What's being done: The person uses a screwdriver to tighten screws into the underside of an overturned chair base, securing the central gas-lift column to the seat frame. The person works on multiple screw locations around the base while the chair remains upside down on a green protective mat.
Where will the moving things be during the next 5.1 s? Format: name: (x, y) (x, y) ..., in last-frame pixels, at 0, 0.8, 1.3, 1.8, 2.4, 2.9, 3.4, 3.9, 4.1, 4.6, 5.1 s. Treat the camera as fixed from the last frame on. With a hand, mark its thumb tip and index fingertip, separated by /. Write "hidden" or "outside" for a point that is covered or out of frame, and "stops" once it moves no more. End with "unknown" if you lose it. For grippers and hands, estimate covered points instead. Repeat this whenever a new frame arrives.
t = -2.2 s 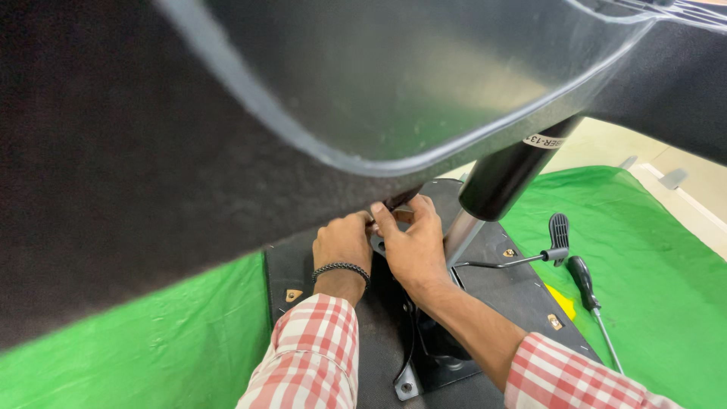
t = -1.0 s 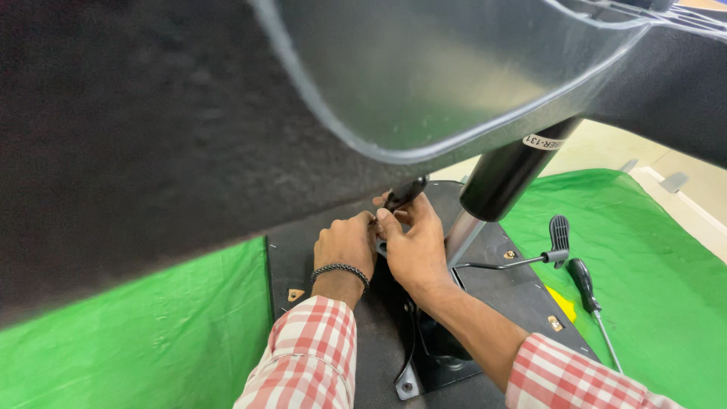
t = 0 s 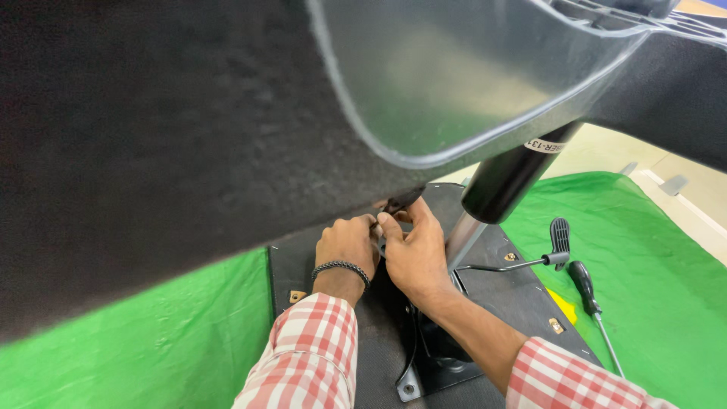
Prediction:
black-handled screwdriver: (398, 203) (396, 205) (395, 203) (396, 204) (385, 213) (391, 211) (397, 209) (397, 201) (395, 202) (395, 204) (387, 212)
right hand: (385, 217)/(386, 206) (390, 219)/(388, 201) (383, 215)/(391, 205) (381, 211)/(383, 208) (387, 215)/(390, 204) (383, 217)/(393, 203) (377, 213)/(396, 202) (384, 212)/(385, 190) (372, 219)/(383, 204) (381, 217)/(386, 200) (374, 215)/(384, 214)

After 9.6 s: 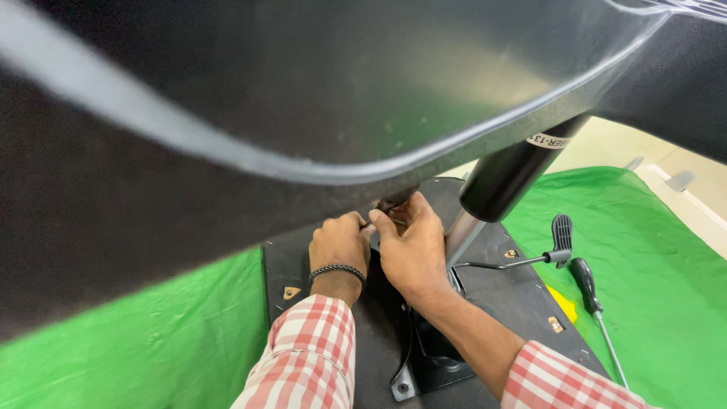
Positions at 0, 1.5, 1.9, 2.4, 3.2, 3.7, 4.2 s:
black-handled screwdriver: (391, 203) (391, 197) (394, 197) (401, 197) (397, 208) (400, 216) (391, 208)
right hand: (377, 213)/(382, 205) (382, 207)/(389, 198) (375, 205)/(380, 198) (388, 212)/(389, 196) (382, 223)/(382, 208) (372, 219)/(380, 220) (377, 231)/(387, 217)

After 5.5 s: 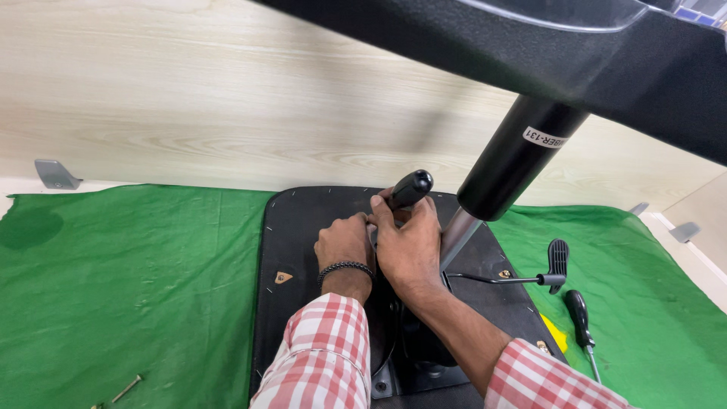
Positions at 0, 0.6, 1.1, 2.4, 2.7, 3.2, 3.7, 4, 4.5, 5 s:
black-handled screwdriver: (401, 197) (401, 203) (393, 204) (397, 205) (400, 200) (396, 202) (394, 206) (399, 205) (403, 210) (396, 212)
left hand: (369, 227)/(363, 225) (367, 231)/(364, 229) (373, 228)/(363, 235) (371, 228)/(362, 228) (373, 228)/(363, 227) (372, 223)/(363, 227) (371, 231)/(362, 232) (374, 229)/(365, 227) (372, 230)/(362, 230) (363, 249)/(355, 219)
right hand: (376, 201)/(381, 201) (375, 210)/(381, 200) (367, 213)/(388, 213) (374, 209)/(390, 204) (383, 213)/(395, 196) (375, 214)/(391, 199) (373, 214)/(390, 203) (379, 220)/(390, 201) (381, 216)/(392, 203) (372, 210)/(391, 209)

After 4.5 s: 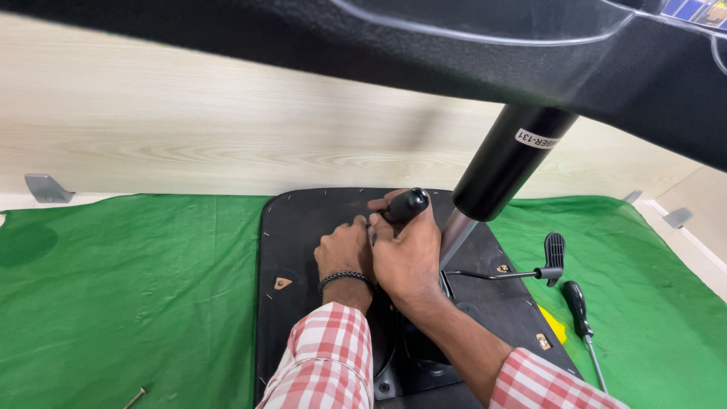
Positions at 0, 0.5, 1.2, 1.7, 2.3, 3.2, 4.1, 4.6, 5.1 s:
left hand: (368, 231)/(359, 231) (360, 250)/(351, 221) (370, 225)/(372, 225) (385, 223)/(382, 207) (390, 227)/(383, 206) (392, 226)/(393, 203) (396, 231)/(383, 215) (363, 258)/(345, 223) (355, 253)/(356, 224)
right hand: (376, 217)/(388, 204) (368, 212)/(387, 210) (380, 196)/(412, 202) (396, 191)/(428, 193) (391, 192)/(424, 183) (400, 203)/(431, 180) (407, 218)/(428, 174) (406, 229)/(425, 204) (408, 241)/(415, 207)

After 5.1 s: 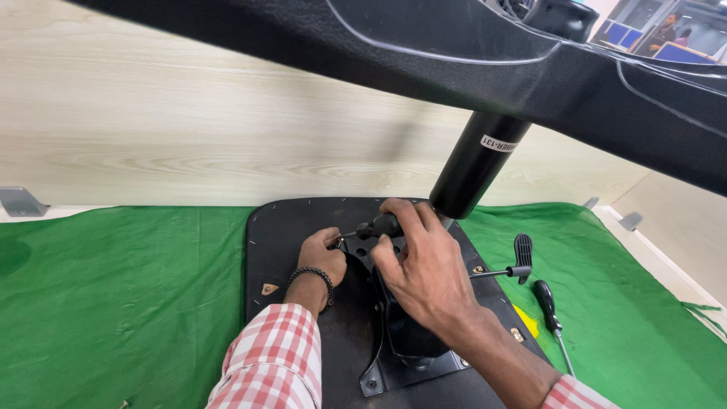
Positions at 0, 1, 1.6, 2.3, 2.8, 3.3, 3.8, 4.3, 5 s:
black-handled screwdriver: (375, 227) (393, 237) (403, 250) stops
left hand: (335, 259)/(336, 231) (338, 244)/(343, 234) (340, 242)/(341, 240) (335, 239)/(340, 236) (343, 240)/(332, 237) (347, 239)/(335, 241) (341, 241)/(342, 240) (344, 238)/(329, 241) (345, 237)/(331, 239)
right hand: (386, 241)/(391, 211) (399, 247)/(418, 223) (394, 252)/(420, 242) stops

